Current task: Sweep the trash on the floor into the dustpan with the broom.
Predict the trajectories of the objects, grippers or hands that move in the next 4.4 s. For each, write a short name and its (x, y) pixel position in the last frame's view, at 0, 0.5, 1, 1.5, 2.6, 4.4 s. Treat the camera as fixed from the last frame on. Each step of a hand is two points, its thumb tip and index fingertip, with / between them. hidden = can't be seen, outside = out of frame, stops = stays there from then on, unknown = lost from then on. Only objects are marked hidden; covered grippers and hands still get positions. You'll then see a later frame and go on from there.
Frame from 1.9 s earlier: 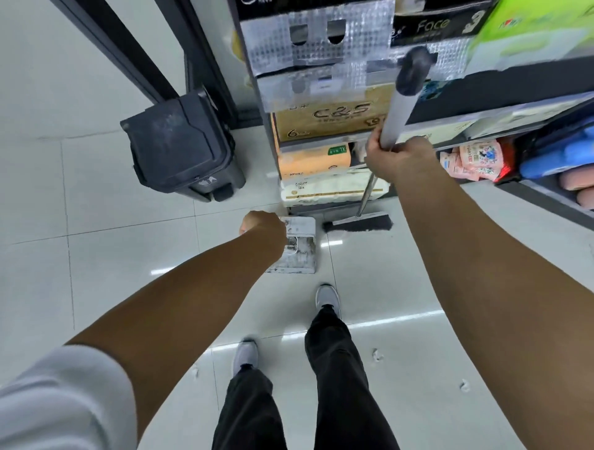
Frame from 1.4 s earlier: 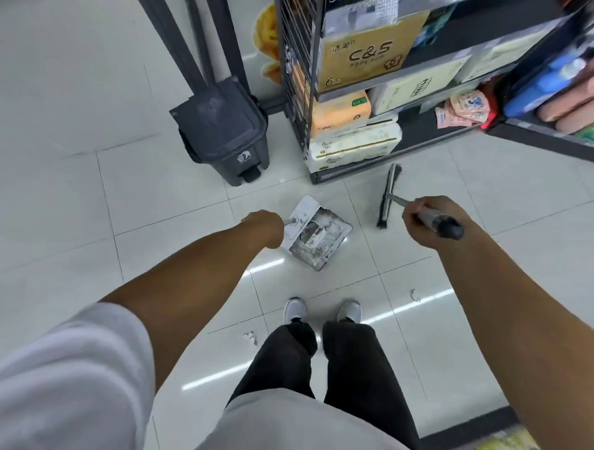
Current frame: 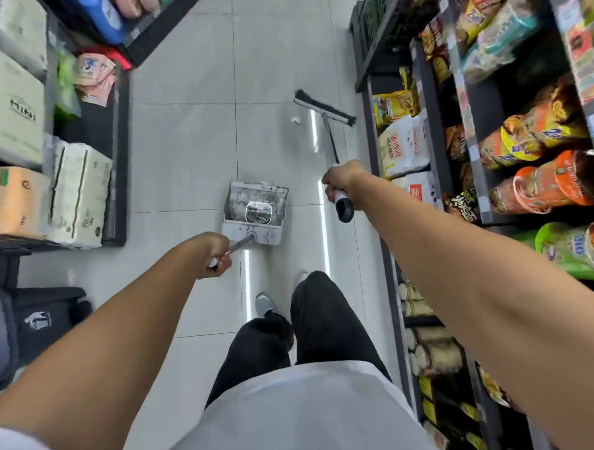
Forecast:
broom with gray handle and black bristles: (331, 148) (316, 115) (296, 184) (276, 325) (248, 361) outside
gray long-handled dustpan: (255, 213) (256, 185) (251, 250) (210, 398) outside outside
left hand: (219, 252)/(231, 258) (241, 214)/(242, 216) (222, 279)/(229, 283) (165, 446)/(177, 449) outside outside
right hand: (331, 184)/(332, 181) (326, 134)/(323, 132) (312, 225)/(313, 225) (302, 396)/(305, 400) (273, 409)/(288, 419) outside

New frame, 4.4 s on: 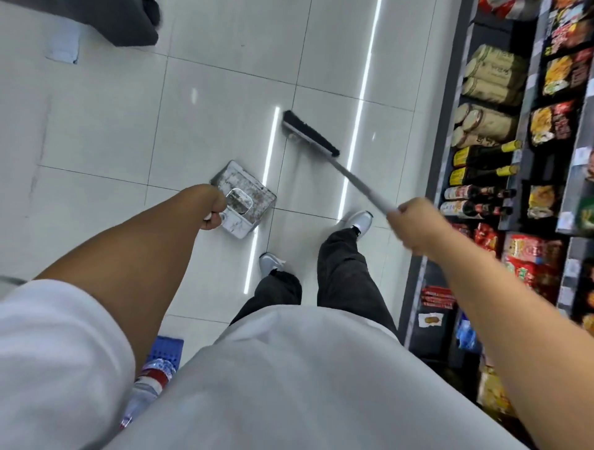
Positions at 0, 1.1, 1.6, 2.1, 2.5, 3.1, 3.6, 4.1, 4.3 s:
broom with gray handle and black bristles: (347, 174) (331, 126) (343, 169) (347, 137) (335, 212) (321, 216) (330, 181) (352, 235) (374, 233)
gray long-handled dustpan: (242, 199) (295, 241) (310, 252) (287, 226) (274, 231) (279, 240) (285, 236) (286, 242) (290, 250)
left hand: (212, 212)/(220, 215) (282, 276)/(289, 277) (298, 290)/(308, 285) (270, 255)/(277, 254) (260, 252)/(267, 253) (252, 262)/(261, 258) (252, 264)/(262, 261) (264, 279)/(269, 278) (274, 281)/(278, 276)
right hand: (392, 217)/(395, 225) (369, 136)/(381, 143) (438, 158)/(438, 157) (413, 173)/(416, 178) (413, 262)/(416, 265) (387, 251)/(389, 256) (403, 196)/(416, 204) (431, 266)/(439, 269) (465, 243)/(478, 258)

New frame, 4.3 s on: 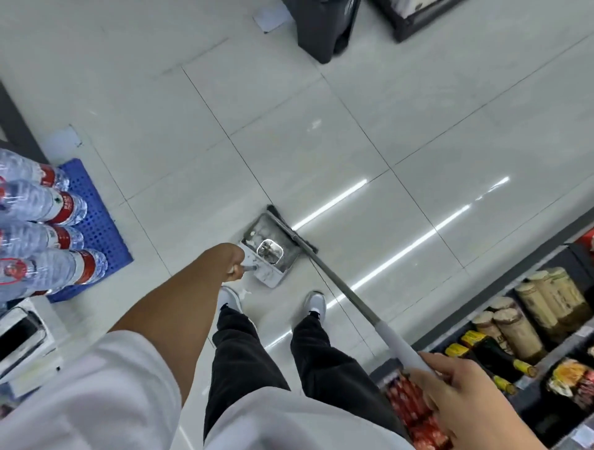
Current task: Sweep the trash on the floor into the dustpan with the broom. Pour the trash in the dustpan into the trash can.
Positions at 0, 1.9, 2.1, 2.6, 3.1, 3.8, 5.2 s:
broom with gray handle and black bristles: (341, 286) outside outside outside outside outside outside
gray long-handled dustpan: (269, 251) outside outside outside outside outside outside
left hand: (234, 259)/(241, 260) outside outside outside outside outside outside
right hand: (406, 364)/(406, 388) outside outside outside outside outside outside

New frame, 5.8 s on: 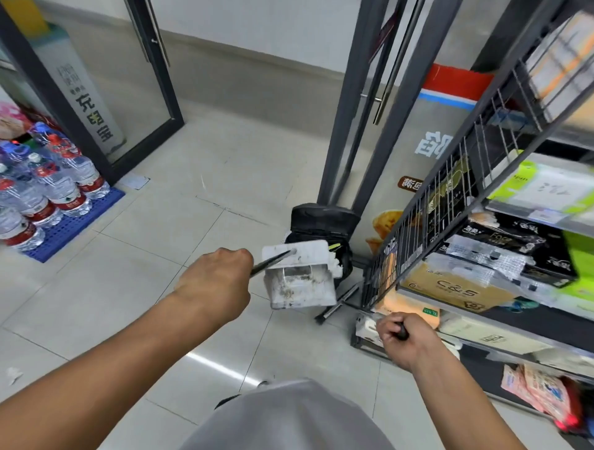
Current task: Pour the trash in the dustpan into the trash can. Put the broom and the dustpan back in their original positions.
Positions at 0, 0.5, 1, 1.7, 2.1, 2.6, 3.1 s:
broom with gray handle and black bristles: (360, 309) outside outside outside (585, 333) (543, 328) (518, 322)
gray long-handled dustpan: (299, 275) (361, 433) (421, 446) (440, 370) (444, 358) (440, 353) (446, 353)
left hand: (238, 272)/(239, 270) (304, 412)/(294, 392) (386, 426)/(377, 406) (423, 353)/(416, 347) (428, 347)/(422, 340) (426, 337)/(419, 329) (433, 327)/(426, 323)
right hand: (385, 326)/(396, 315) outside outside outside (573, 291)/(576, 295) (537, 277)/(547, 281) (518, 279)/(522, 268)

